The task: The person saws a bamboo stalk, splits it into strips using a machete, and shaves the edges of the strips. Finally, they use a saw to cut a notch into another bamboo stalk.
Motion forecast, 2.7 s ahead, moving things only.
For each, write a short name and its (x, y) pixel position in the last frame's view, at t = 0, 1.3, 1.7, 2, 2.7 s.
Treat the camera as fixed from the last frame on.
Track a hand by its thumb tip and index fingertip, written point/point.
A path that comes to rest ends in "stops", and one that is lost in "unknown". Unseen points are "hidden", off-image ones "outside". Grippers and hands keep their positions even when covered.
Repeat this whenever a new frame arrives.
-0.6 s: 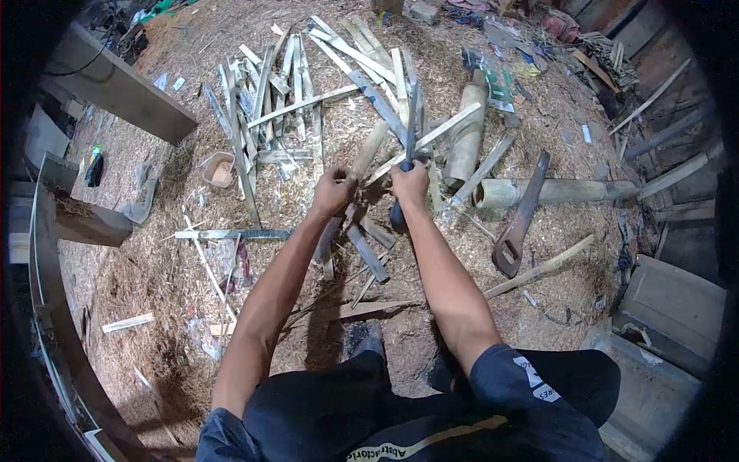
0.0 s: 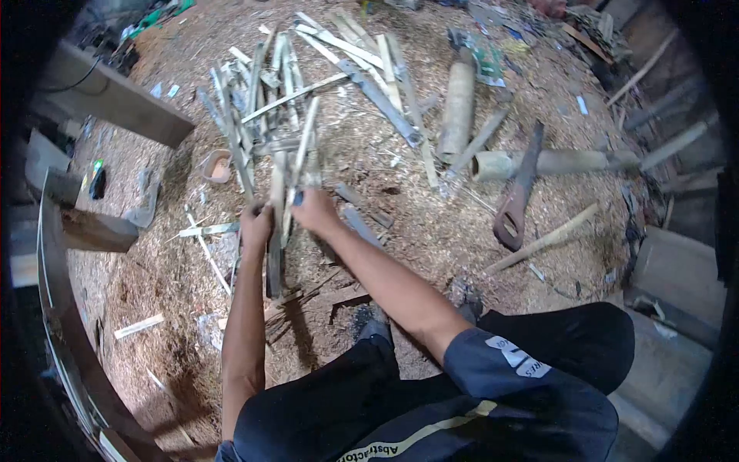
machete with dark handle: (307, 176) (413, 129) (321, 150) (356, 161) (378, 153)
grey-green bamboo strip: (477, 143) (401, 102) (289, 148) (301, 147) (301, 147)
left hand: (270, 203)/(269, 203) (387, 174)/(390, 173) (298, 207)/(293, 206) (334, 216)/(326, 202) (337, 201)/(329, 185)
right hand: (292, 203)/(301, 199) (397, 159)/(407, 158) (325, 185)/(336, 182) (359, 201)/(373, 195) (382, 191)/(393, 189)

